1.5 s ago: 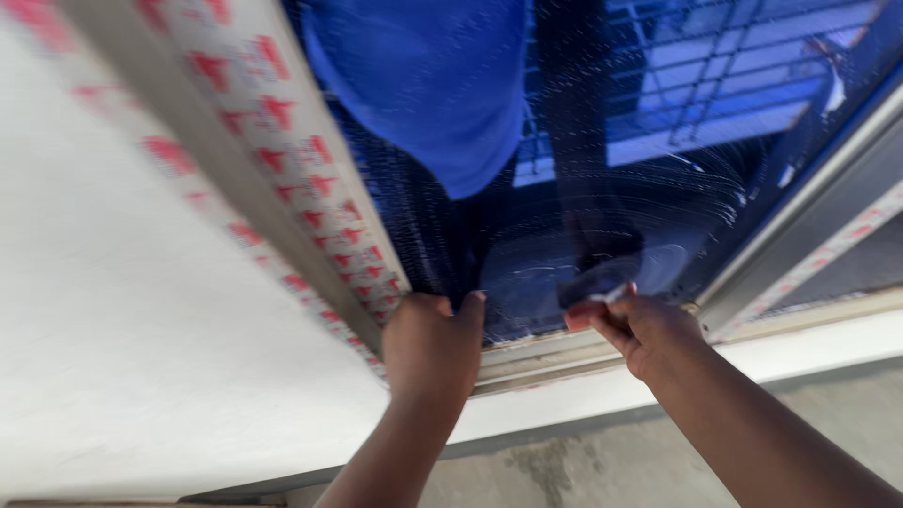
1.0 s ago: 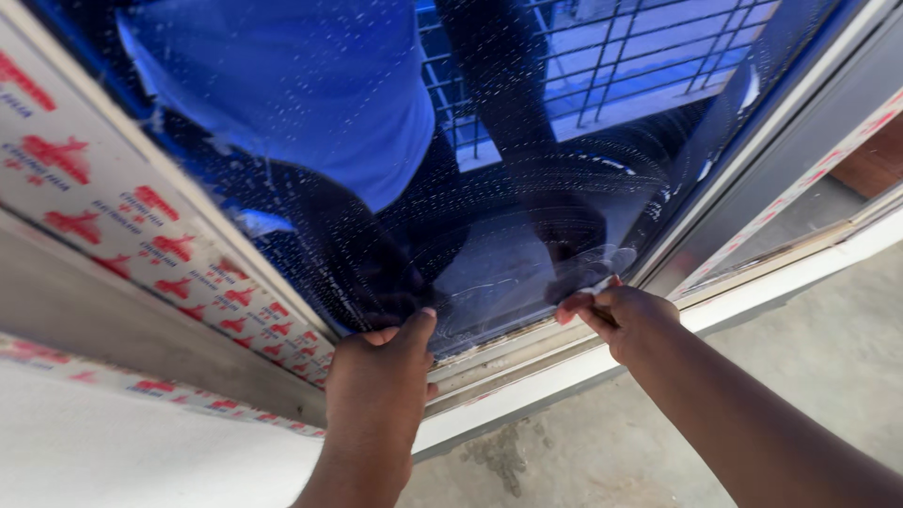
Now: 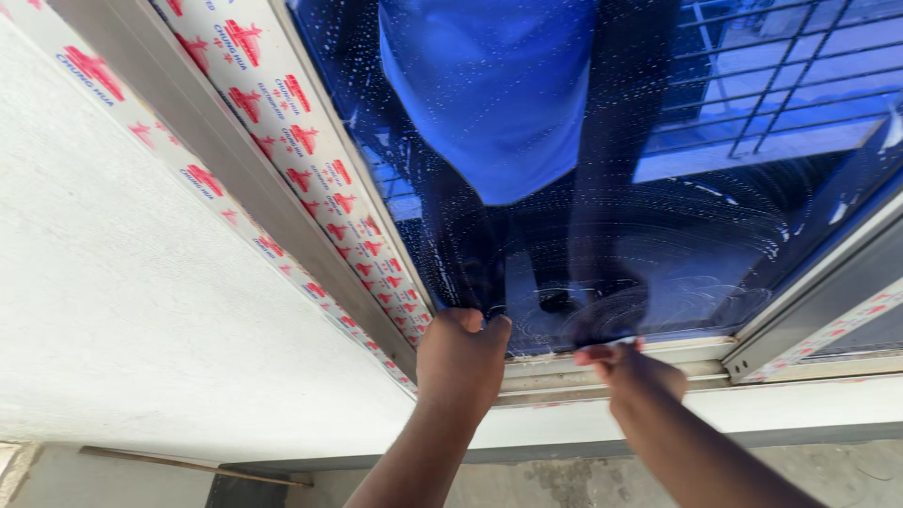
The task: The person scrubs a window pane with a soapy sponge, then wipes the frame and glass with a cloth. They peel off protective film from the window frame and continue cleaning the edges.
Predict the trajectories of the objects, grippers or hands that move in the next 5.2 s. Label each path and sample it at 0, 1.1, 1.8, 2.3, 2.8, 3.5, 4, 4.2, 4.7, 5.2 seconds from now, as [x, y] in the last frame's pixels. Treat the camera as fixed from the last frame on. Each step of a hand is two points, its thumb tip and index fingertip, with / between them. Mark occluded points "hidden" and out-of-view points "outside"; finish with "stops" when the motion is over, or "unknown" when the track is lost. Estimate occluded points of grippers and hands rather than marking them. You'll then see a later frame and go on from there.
red soapy sponge: [600, 351] [541, 365] [677, 351] [529, 356] [648, 333] [684, 291] [593, 305] [562, 314] [543, 316] [481, 332]
black spray bottle: hidden hidden hidden [464, 364] [501, 361] [652, 356] hidden hidden hidden hidden
left hand: [504, 319]/[477, 321] [502, 325]/[490, 343] [495, 338]/[475, 330] [500, 380]/[469, 385] [528, 368]/[506, 376] [668, 373]/[638, 382] [626, 375]/[603, 381] [569, 330]/[579, 340] [544, 309]/[550, 324] [453, 323]/[467, 327]
right hand: [597, 347]/[606, 343] [551, 361]/[549, 367] [681, 341]/[681, 348] [546, 348]/[545, 355] [666, 327]/[673, 332] [690, 294]/[715, 291] [607, 320]/[622, 320] [589, 329]/[591, 328] [575, 353]/[574, 336] [591, 360]/[588, 341]

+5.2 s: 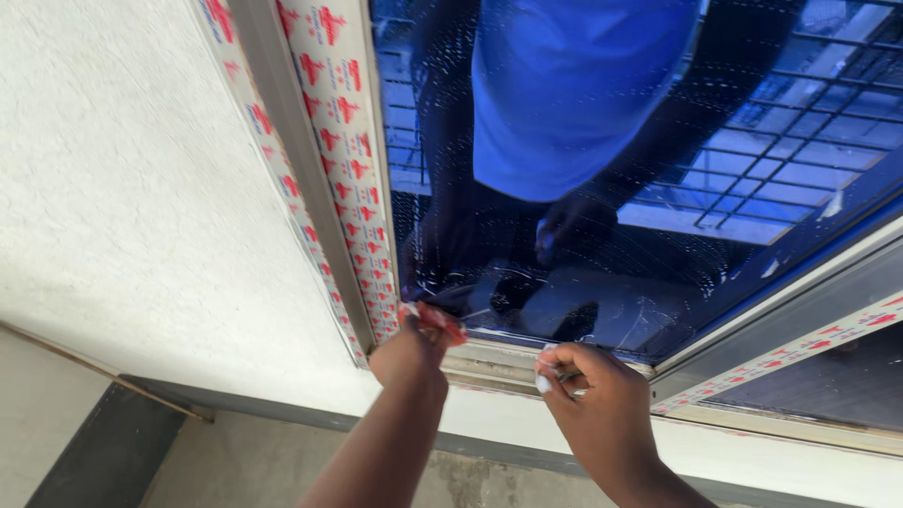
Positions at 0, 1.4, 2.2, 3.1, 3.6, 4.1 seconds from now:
red soapy sponge: [436, 323] [447, 345] [481, 352] [447, 333] [434, 337] [442, 251]
left hand: [411, 306]/[424, 314] [421, 335]/[440, 347] [457, 342]/[473, 357] [431, 329]/[454, 329] [413, 336]/[433, 342] [405, 246]/[420, 249]
right hand: [542, 377]/[545, 358] [624, 241]/[711, 134] [594, 258]/[686, 150] [608, 245]/[688, 134] [590, 253]/[676, 152] [573, 254]/[632, 158]

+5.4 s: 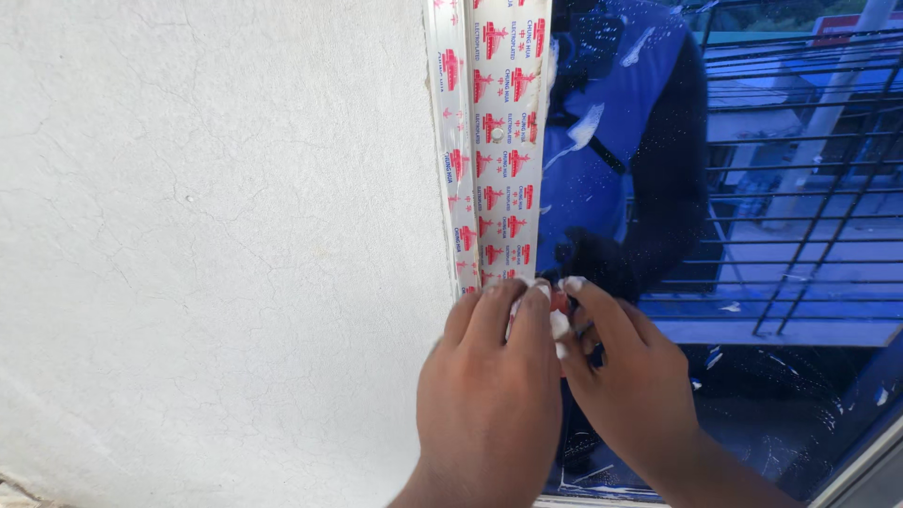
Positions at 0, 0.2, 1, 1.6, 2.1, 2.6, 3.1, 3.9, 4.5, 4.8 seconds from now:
red soapy sponge: [557, 310] [550, 327] [583, 156] [569, 182] [571, 134] [563, 160] [559, 249] [561, 352] [578, 353] [572, 341]
left hand: [543, 335]/[530, 290] [507, 287]/[500, 220] [460, 318]/[426, 109] [432, 305]/[401, 81] [399, 265]/[384, 67] [420, 294]/[385, 82] [412, 289]/[383, 86] [400, 251]/[391, 78] [413, 267]/[402, 74] [420, 276]/[400, 73]
right hand: [557, 333]/[570, 288] [559, 321]/[561, 284] [597, 124]/[591, 74] [567, 227]/[569, 159] [582, 175]/[579, 92] [568, 206]/[565, 149] [569, 272]/[564, 240] [566, 379]/[559, 338] [594, 347]/[614, 307] [559, 363]/[576, 315]

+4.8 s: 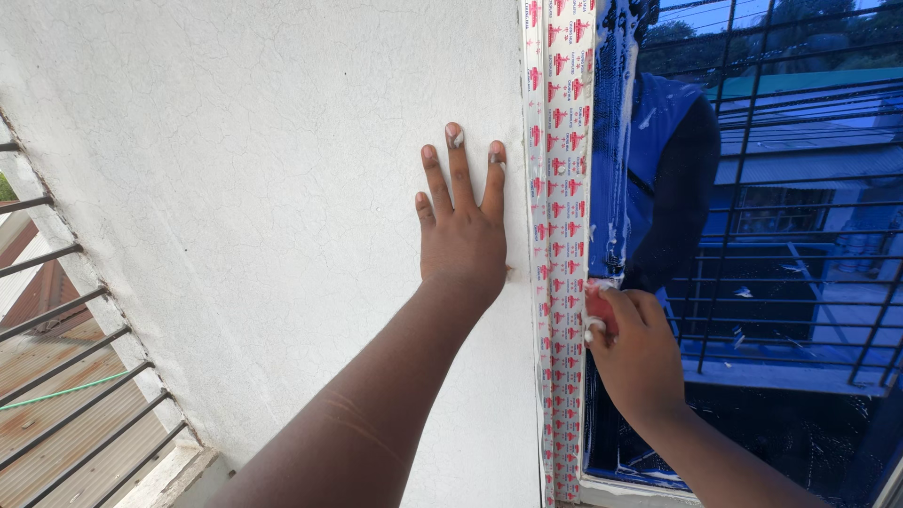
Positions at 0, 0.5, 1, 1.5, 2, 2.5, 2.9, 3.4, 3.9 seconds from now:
red soapy sponge: [601, 309] [603, 129] [598, 310] [559, 215] [558, 115] [556, 264] [555, 61] [557, 275] [557, 105]
right hand: [592, 325]/[604, 291] [604, 145]/[600, 108] [594, 323]/[599, 293] [563, 229]/[565, 205] [565, 120]/[559, 85] [565, 266]/[550, 256] [571, 69]/[553, 59] [561, 274]/[556, 258] [568, 118]/[562, 107]

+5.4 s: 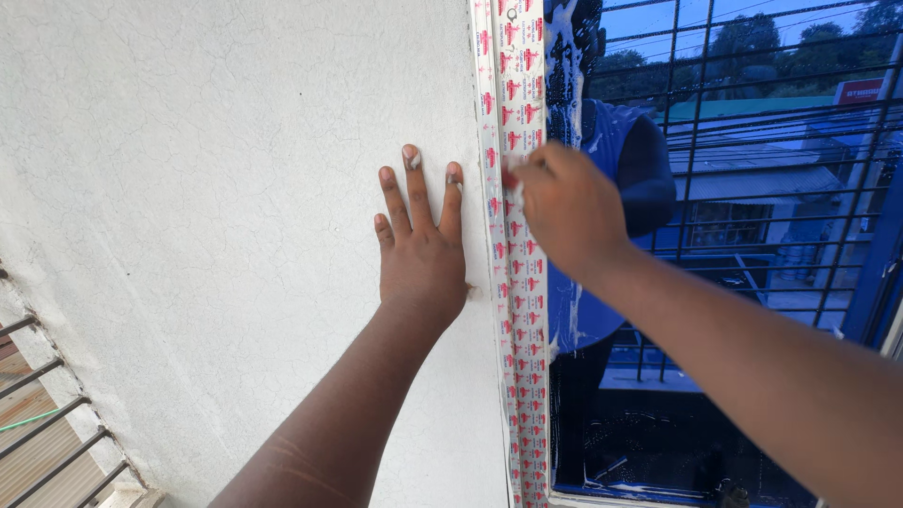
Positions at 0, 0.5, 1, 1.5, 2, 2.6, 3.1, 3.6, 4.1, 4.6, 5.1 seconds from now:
red soapy sponge: [509, 176] [520, 301] [536, 279] [505, 239] [496, 301] [498, 244] [504, 324] [507, 356] [501, 203] [510, 365] [504, 302]
left hand: [465, 278]/[453, 166] [471, 281]/[451, 163] [476, 283]/[453, 165] [449, 268]/[452, 169] [467, 278]/[451, 176] [447, 269]/[454, 180] [454, 258]/[450, 174] [457, 263]/[451, 172] [461, 271]/[453, 174] [460, 270]/[449, 173] [475, 272]/[452, 172]
right hand: [526, 185]/[515, 175] [527, 313]/[524, 304] [546, 282]/[548, 274] [511, 236]/[506, 218] [498, 299]/[499, 286] [496, 245]/[500, 239] [503, 319]/[513, 307] [504, 351]/[518, 318] [502, 194]/[497, 179] [512, 358]/[512, 341] [503, 291]/[508, 286]

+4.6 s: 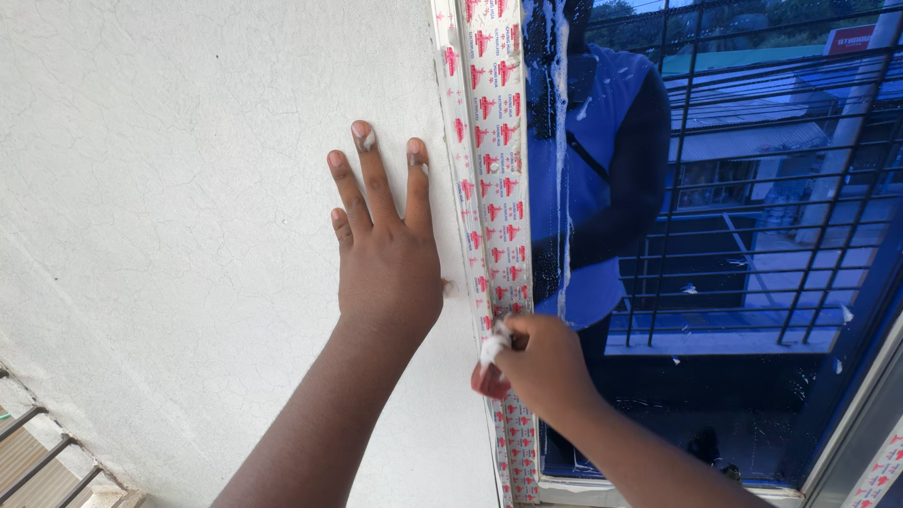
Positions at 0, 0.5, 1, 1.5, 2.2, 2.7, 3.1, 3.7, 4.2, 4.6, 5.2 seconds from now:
red soapy sponge: [492, 361] [483, 294] [532, 334] [557, 426] [510, 465] outside outside outside outside outside outside
left hand: [432, 259]/[411, 143] [449, 261]/[415, 142] [451, 296]/[418, 204] [474, 438]/[460, 448] [484, 503]/outside [496, 507]/outside [493, 507]/outside [492, 496]/[490, 503] [502, 491]/[508, 493] stops
right hand: [495, 353]/[495, 334] [482, 282]/[487, 276] [525, 327]/[530, 310] [550, 412]/[554, 394] [504, 470]/[514, 470] [511, 498]/[510, 494] [511, 493]/[504, 499] [516, 497]/[510, 502] [533, 494]/[526, 506] [538, 492]/[532, 502] [541, 491]/[535, 500]

